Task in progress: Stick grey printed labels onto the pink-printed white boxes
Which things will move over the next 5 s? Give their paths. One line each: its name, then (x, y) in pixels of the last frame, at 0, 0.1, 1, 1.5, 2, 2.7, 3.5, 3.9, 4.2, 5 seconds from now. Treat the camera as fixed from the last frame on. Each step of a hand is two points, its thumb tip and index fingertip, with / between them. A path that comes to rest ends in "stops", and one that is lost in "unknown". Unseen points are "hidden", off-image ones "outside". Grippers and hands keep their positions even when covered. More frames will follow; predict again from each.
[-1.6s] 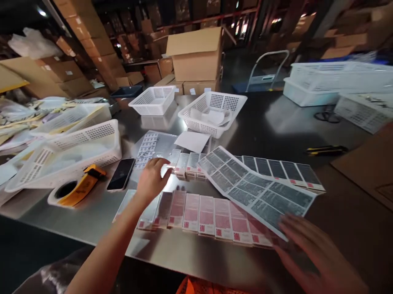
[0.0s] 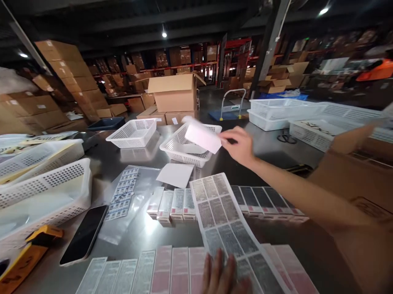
sheet of large grey printed labels: (226, 229) (233, 244) (225, 237) (237, 250) (242, 236) (243, 236) (228, 220) (224, 219) (221, 217) (219, 218)
white sheet of tiny text stickers: (203, 136) (210, 171) outside outside outside outside outside outside outside outside
left hand: outside/(239, 277) (218, 292)/(223, 257) outside unknown
right hand: (220, 140)/(217, 137) (233, 181)/(231, 183) outside outside outside/(252, 285) outside outside outside (286, 283)/outside (286, 291)/outside

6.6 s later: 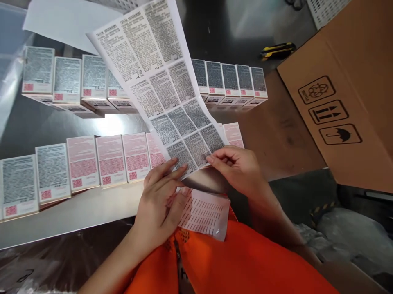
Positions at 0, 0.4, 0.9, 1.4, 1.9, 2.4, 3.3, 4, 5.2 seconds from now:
sheet of large grey printed labels: (163, 94) (161, 93) (160, 93) (167, 98) (170, 103) (165, 98) (161, 98) (164, 99) (159, 99)
white sheet of tiny text stickers: (203, 213) (203, 212) (202, 213) (201, 212) (192, 206) (193, 202) (190, 200) (203, 203) (210, 209)
left hand: (184, 190)/(189, 191) (184, 191)/(189, 191) (183, 191)/(188, 191) (177, 192)/(183, 188) (174, 183)/(180, 182) (183, 175)/(187, 169) (181, 173)/(188, 164) (183, 176)/(188, 170) (192, 185)/(196, 181)
right hand: (208, 156)/(210, 163) (208, 157)/(210, 165) (208, 157)/(211, 164) (209, 163)/(205, 153) (187, 183)/(182, 177) (194, 179)/(190, 175) (195, 182)/(187, 179) (223, 151)/(221, 156) (208, 152)/(211, 159)

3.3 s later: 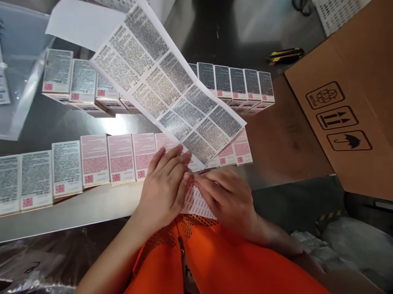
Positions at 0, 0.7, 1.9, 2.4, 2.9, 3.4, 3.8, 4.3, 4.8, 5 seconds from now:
sheet of large grey printed labels: (172, 100) (175, 101) (170, 100) (180, 112) (192, 116) (194, 115) (189, 116) stops
white sheet of tiny text stickers: (196, 200) (210, 204) (216, 210) (216, 214) (215, 206) (207, 205) (213, 204) stops
left hand: (188, 173)/(195, 165) (190, 176)/(195, 171) (199, 186)/(203, 182) (196, 199)/(202, 198) (192, 170)/(198, 168) (189, 172)/(198, 167) (187, 176)/(198, 164) (186, 177)/(196, 166) stops
right hand: (202, 183)/(194, 180) (231, 153)/(229, 158) (214, 154)/(217, 161) (214, 162)/(211, 148) (217, 171)/(209, 161) (200, 174)/(196, 177) (204, 148)/(206, 152) (196, 145)/(197, 151) (197, 147)/(207, 145) (200, 158)/(202, 155)

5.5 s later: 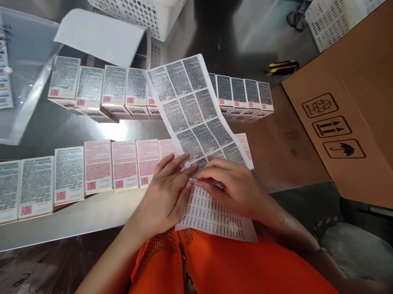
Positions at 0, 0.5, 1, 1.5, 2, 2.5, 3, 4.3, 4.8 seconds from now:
sheet of large grey printed labels: (193, 123) (194, 122) (193, 122) (192, 122) (192, 123) (199, 123) (197, 124) (214, 151) (210, 148)
white sheet of tiny text stickers: (215, 214) (213, 216) (217, 213) (216, 212) (217, 211) (220, 212) (220, 212) (228, 215) (220, 220)
left hand: (190, 183)/(200, 170) (190, 184)/(199, 180) (190, 182)/(200, 171) (189, 184)/(201, 170) (188, 184)/(199, 175) (188, 184)/(201, 173) (189, 185)/(200, 175) (191, 185)/(204, 182) (191, 185)/(204, 185)
right hand: (201, 181)/(196, 180) (205, 186)/(199, 189) (216, 168)/(214, 172) (214, 146)/(223, 133) (217, 146)/(232, 131) (230, 139)/(230, 147) (228, 139)/(227, 144) (241, 161)/(230, 147) (199, 185)/(197, 186)

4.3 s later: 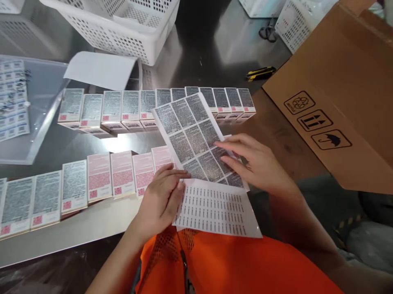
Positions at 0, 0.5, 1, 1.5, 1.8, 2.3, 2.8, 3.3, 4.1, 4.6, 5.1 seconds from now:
sheet of large grey printed labels: (201, 153) (197, 151) (196, 149) (196, 147) (194, 150) (191, 144) stops
white sheet of tiny text stickers: (216, 209) (207, 214) (203, 213) (203, 213) (203, 210) (196, 192) (196, 183) (192, 190) (196, 189) (189, 189) (185, 190)
right hand: (224, 159)/(213, 147) (187, 184)/(187, 186) (185, 155)/(191, 159) (187, 156)/(190, 161) (193, 171)/(198, 159) (216, 192)/(207, 166) (207, 174)/(198, 155) (203, 167)/(200, 169) (206, 164)/(200, 165) (205, 161)/(201, 164) (201, 162)/(197, 166)

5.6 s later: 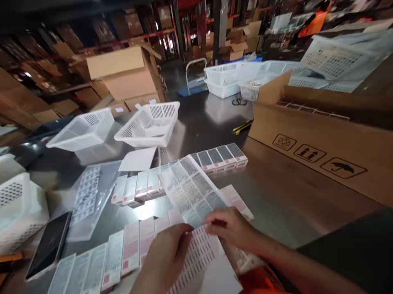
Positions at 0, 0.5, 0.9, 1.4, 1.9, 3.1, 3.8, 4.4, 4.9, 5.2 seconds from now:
sheet of large grey printed labels: (196, 200) (196, 200) (196, 200) (196, 200) (197, 204) (200, 211) (205, 209) (204, 210) (202, 207) (215, 221)
white sheet of tiny text stickers: (201, 263) (193, 290) (193, 290) (194, 289) (206, 288) (210, 293) outside outside outside outside
left hand: (189, 228)/(194, 232) (192, 238)/(193, 250) (191, 237)/(190, 253) (190, 239)/(191, 252) (194, 263)/(196, 261) (205, 269)/(210, 261) (204, 268)/(209, 267) (203, 267)/(208, 267) (202, 275)/(203, 279) (188, 278)/(191, 275)
right hand: (204, 225)/(202, 225) (205, 230)/(201, 230) (207, 231)/(208, 239) (209, 235)/(195, 237) (209, 214)/(216, 195) (201, 204)/(204, 188) (207, 192)/(214, 196) (210, 193)/(216, 191) (207, 189)/(212, 185) (218, 197)/(224, 195)

